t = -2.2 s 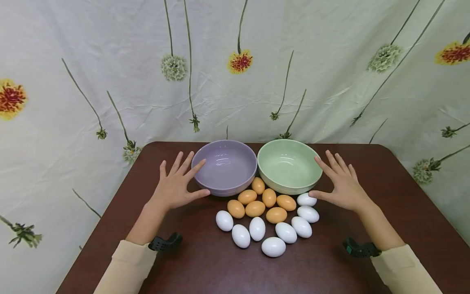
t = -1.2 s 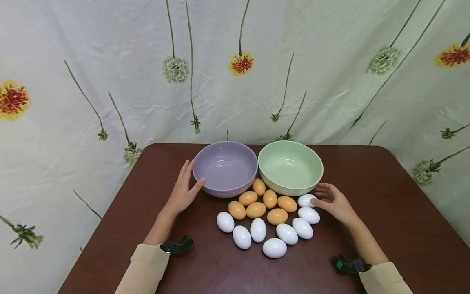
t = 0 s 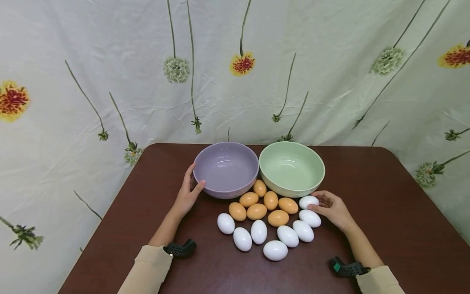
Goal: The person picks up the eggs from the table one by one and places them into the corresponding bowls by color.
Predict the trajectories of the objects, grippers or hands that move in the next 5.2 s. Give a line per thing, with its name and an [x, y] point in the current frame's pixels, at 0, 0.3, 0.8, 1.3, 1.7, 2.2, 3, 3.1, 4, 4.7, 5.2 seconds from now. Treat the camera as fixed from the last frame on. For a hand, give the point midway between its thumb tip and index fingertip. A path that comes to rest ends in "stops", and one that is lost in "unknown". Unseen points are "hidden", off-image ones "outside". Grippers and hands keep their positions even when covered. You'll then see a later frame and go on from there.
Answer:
white egg: [309, 203] [309, 203] [311, 203] [312, 201] [308, 196] [296, 187] [270, 174] [268, 173] [241, 164] [222, 166] [215, 171]
right hand: [300, 200] [300, 201] [303, 201] [303, 199] [299, 195] [287, 186] [262, 172] [259, 171] [232, 162] [213, 164] [206, 170]

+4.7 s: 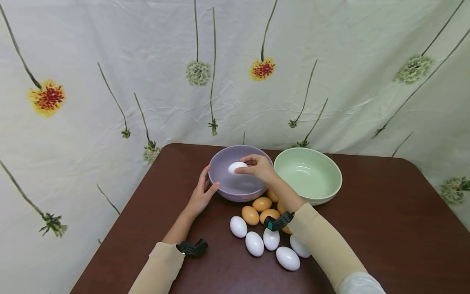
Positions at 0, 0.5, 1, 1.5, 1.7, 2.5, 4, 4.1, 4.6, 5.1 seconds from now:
white egg: [238, 168] [231, 172] [232, 180] [232, 183] [232, 182] [238, 185] stops
right hand: [228, 166] [221, 171] [221, 178] [222, 182] [221, 180] [222, 168] [270, 187] [275, 189] [301, 200] [317, 213]

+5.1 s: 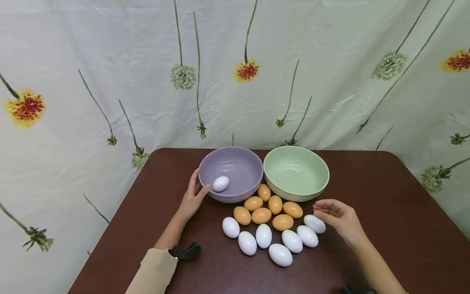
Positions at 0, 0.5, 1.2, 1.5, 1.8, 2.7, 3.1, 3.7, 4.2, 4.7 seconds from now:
white egg: [314, 224] [314, 224] [314, 223] [314, 222] [313, 219] [307, 208] [296, 201] [279, 192] [263, 186] [249, 181]
right hand: [305, 209] [310, 218] [304, 220] [304, 221] [305, 218] [299, 207] [290, 200] [273, 191] [257, 185] [242, 181]

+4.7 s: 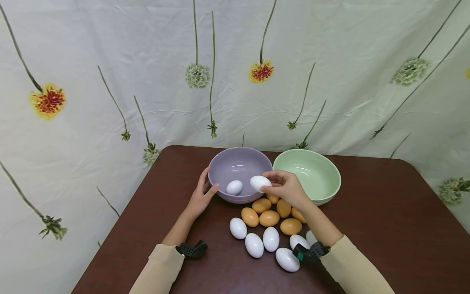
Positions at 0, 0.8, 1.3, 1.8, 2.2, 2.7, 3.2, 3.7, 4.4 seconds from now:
white egg: [261, 184] [246, 181] [239, 182] [237, 186] [237, 189] [237, 190] [252, 183] stops
right hand: [252, 182] [237, 179] [228, 180] [226, 185] [226, 189] [226, 190] [225, 182] [228, 172] [242, 175]

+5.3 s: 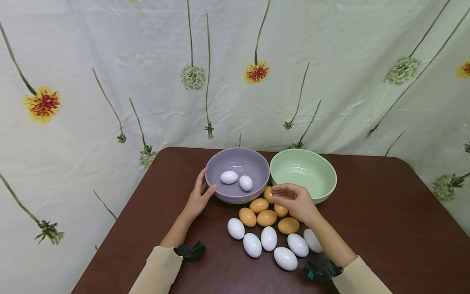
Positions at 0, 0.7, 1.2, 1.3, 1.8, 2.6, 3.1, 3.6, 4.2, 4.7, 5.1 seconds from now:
white egg: [312, 241] [312, 241] [312, 241] [312, 241] [313, 240] [314, 238] [314, 237] [310, 224] [298, 211] [286, 202] [277, 195]
right hand: [263, 194] [285, 210] [300, 219] [302, 221] [304, 230] [302, 233] [302, 233] [298, 221] [286, 208] [275, 200] [265, 193]

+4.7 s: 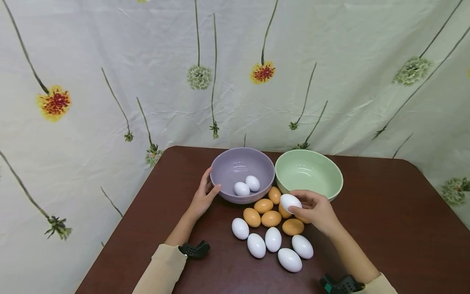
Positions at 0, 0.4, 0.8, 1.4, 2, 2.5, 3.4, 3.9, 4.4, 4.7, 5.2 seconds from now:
white egg: [291, 203] [282, 196] [270, 189] [248, 183] [237, 182] [232, 184] [235, 191] [235, 191] [234, 186] stops
right hand: [279, 201] [270, 193] [258, 187] [238, 181] [225, 180] [220, 183] [223, 191] [223, 192] [228, 179] [238, 181] [256, 192]

